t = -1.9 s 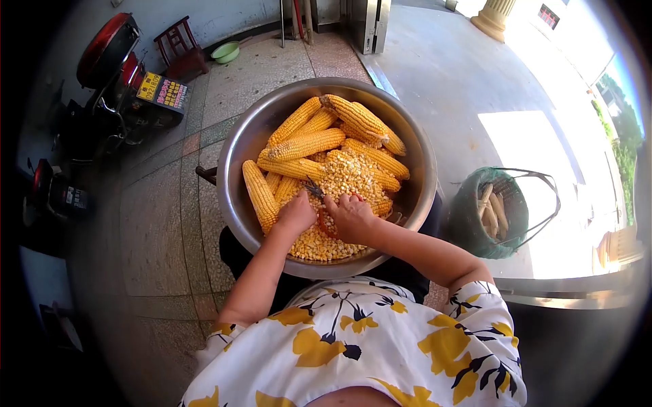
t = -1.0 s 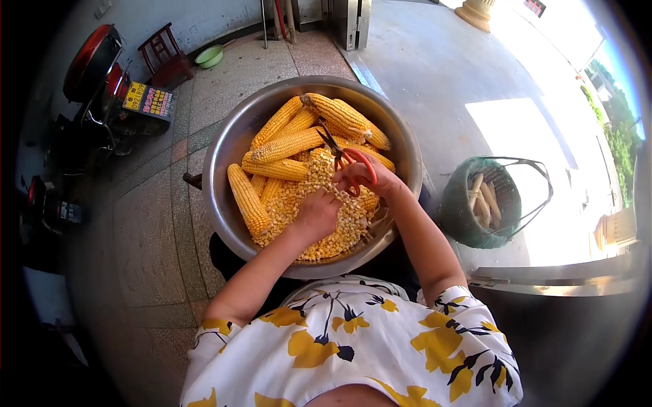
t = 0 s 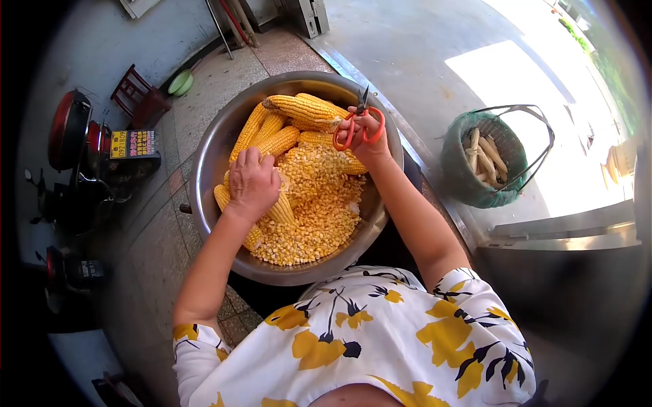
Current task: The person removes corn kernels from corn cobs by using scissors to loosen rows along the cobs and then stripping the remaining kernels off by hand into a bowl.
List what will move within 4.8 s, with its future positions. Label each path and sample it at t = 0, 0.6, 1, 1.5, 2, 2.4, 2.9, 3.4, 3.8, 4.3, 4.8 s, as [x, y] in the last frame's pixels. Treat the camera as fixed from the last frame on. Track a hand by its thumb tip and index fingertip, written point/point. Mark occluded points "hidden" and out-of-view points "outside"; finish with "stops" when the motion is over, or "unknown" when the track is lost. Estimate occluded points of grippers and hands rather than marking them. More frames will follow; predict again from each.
red-handled scissors: [361, 115] [348, 123] [334, 132] [290, 217] [288, 224] [291, 218] [295, 219] [296, 216] [302, 208] [295, 219] [295, 218]
yellow corn cob: [277, 201] [266, 214] [254, 203] [239, 189] [245, 190] stops
left hand: [273, 171]/[269, 166] [266, 237]/[258, 210] [246, 211]/[249, 199] [205, 193]/[219, 185] [217, 190]/[228, 183] [216, 188]/[229, 181] [222, 188]/[228, 184] [222, 188]/[228, 185] [219, 188]/[228, 184] [221, 189]/[229, 185] [227, 188]/[229, 187]
right hand: [358, 118]/[353, 109] [345, 124]/[341, 118] [333, 132]/[324, 127] [294, 224]/[283, 208] [298, 229]/[284, 213] [301, 227]/[290, 208] [304, 224]/[292, 208] [301, 226]/[293, 218] [304, 222]/[295, 214] stops

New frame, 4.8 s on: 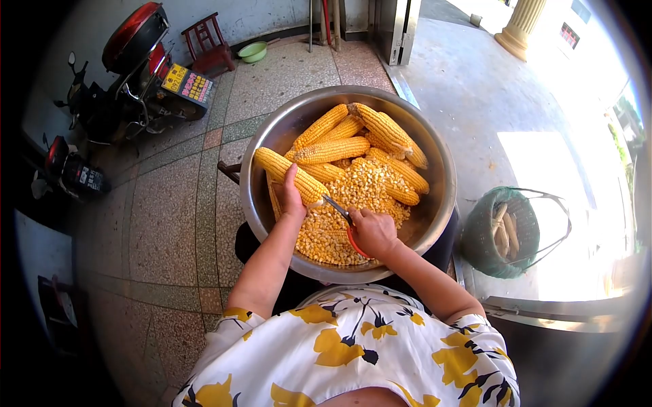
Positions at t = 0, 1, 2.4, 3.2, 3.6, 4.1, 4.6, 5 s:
left hand: [291, 166]/[290, 165] [291, 164]/[286, 160] [305, 168]/[301, 162] [307, 169]/[296, 164] [308, 169]/[305, 165] [295, 165]/[287, 160] [296, 165]/[294, 161] [299, 165]/[292, 162]
right hand: [355, 227]/[352, 212] [352, 226]/[348, 213] [364, 229]/[348, 226] [351, 225]/[350, 219] [357, 235]/[345, 227] [350, 225]/[348, 216] [346, 233]/[341, 228] [351, 223]/[351, 215]

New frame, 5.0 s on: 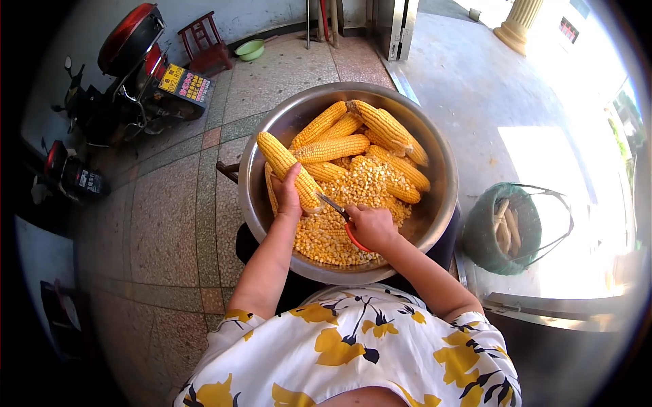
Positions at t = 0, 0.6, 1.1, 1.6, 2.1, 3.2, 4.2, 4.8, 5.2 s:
red-handled scissors: [346, 218] [349, 218] [343, 216] [360, 211] [344, 218] [342, 217] [345, 215] [346, 214] [341, 212]
yellow corn cob: [291, 172] [294, 173] [300, 175] [308, 170] [290, 173] [300, 173] [293, 172] [296, 172] [301, 176]
left hand: [297, 165]/[291, 161] [303, 166]/[291, 163] [307, 168]/[294, 165] [316, 173]/[314, 166] [294, 165]/[291, 161] [311, 168]/[296, 164] [295, 164]/[294, 161] [302, 167]/[295, 163] [302, 168]/[295, 165]
right hand: [351, 223]/[351, 215] [355, 224]/[357, 217] [350, 221]/[353, 219] [367, 228]/[354, 229] [350, 224]/[352, 217] [345, 219]/[350, 218] [349, 220]/[351, 214] [352, 220]/[355, 216] [348, 217]/[351, 213]

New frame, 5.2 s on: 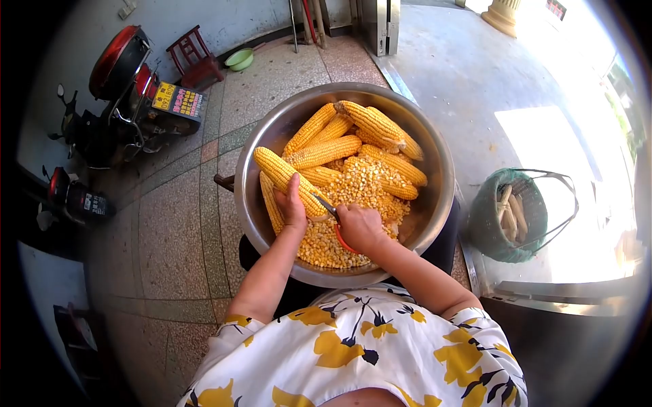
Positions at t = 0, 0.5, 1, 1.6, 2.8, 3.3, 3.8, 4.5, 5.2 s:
red-handled scissors: [336, 216] [346, 213] [351, 204] [334, 215] [336, 214] [334, 216] [335, 216] [347, 212] [335, 214]
left hand: [293, 176]/[287, 172] [299, 180]/[294, 172] [284, 175]/[299, 176] [292, 176]/[293, 173] [276, 174]/[291, 174] [283, 175]/[289, 173] [293, 175]/[299, 173] [286, 173]/[302, 177] [296, 177]/[299, 172]

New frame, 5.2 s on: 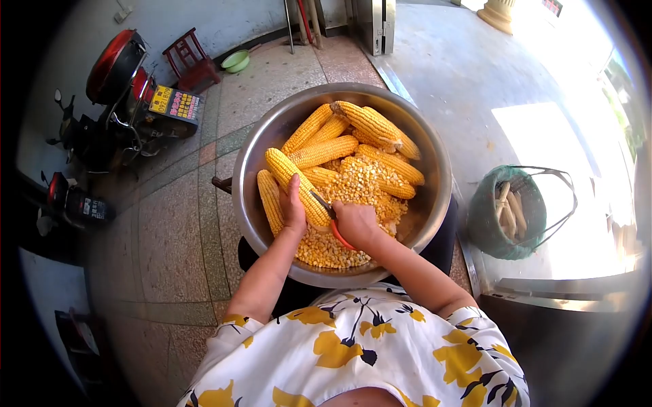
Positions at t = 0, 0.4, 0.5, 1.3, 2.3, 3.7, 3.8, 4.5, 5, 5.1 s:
red-handled scissors: [332, 215] [354, 210] [351, 207] [335, 213] [348, 210] [333, 212] [333, 211] [349, 207] [335, 215] [334, 213]
left hand: [293, 178]/[296, 174] [304, 182]/[309, 178] [300, 179]/[310, 180] [281, 174]/[294, 177] [301, 180]/[308, 179] [289, 177]/[291, 171] [293, 177]/[295, 171] [297, 179]/[310, 179] [278, 175]/[296, 178] [281, 175]/[296, 177]
right hand: [336, 216]/[341, 215] [362, 226]/[353, 227] [358, 224]/[351, 225] [339, 216]/[343, 212] [354, 226]/[348, 224] [338, 216]/[342, 213] [337, 213]/[342, 212] [356, 224]/[347, 224] [336, 219]/[337, 214] [337, 218]/[341, 215]

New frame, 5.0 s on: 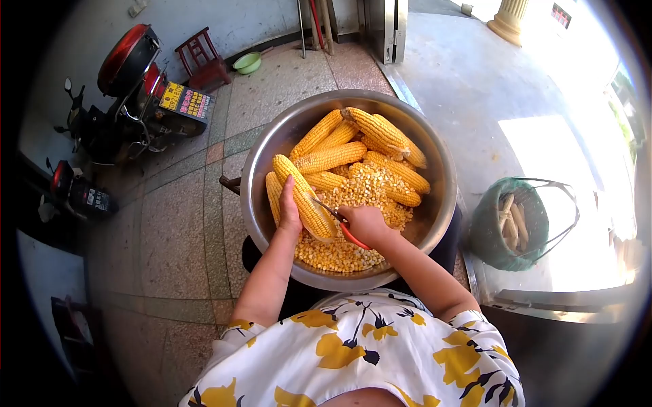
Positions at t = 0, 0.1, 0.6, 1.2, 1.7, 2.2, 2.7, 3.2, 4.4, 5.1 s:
red-handled scissors: [341, 219] [341, 217] [340, 213] [353, 208] [342, 216] [348, 211] [346, 211] [342, 214] [353, 208] [345, 213]
yellow corn cob: [305, 197] [305, 197] [314, 199] [313, 205] [311, 204] [319, 206] [314, 206] [316, 208] [319, 214] [323, 213]
left hand: [288, 177]/[304, 181] [291, 177]/[305, 180] [308, 179]/[312, 177] [301, 178]/[318, 185] [293, 176]/[311, 181] [308, 180]/[312, 175] [295, 176]/[316, 182] [291, 177]/[309, 176] [299, 177]/[315, 183] [310, 180]/[309, 175]
right hand: [342, 223]/[343, 218] [344, 222]/[347, 220] [343, 215]/[347, 214] [355, 222]/[348, 220] [346, 218]/[349, 215] [349, 223]/[347, 223] [345, 219]/[345, 212] [346, 216]/[348, 211] stops

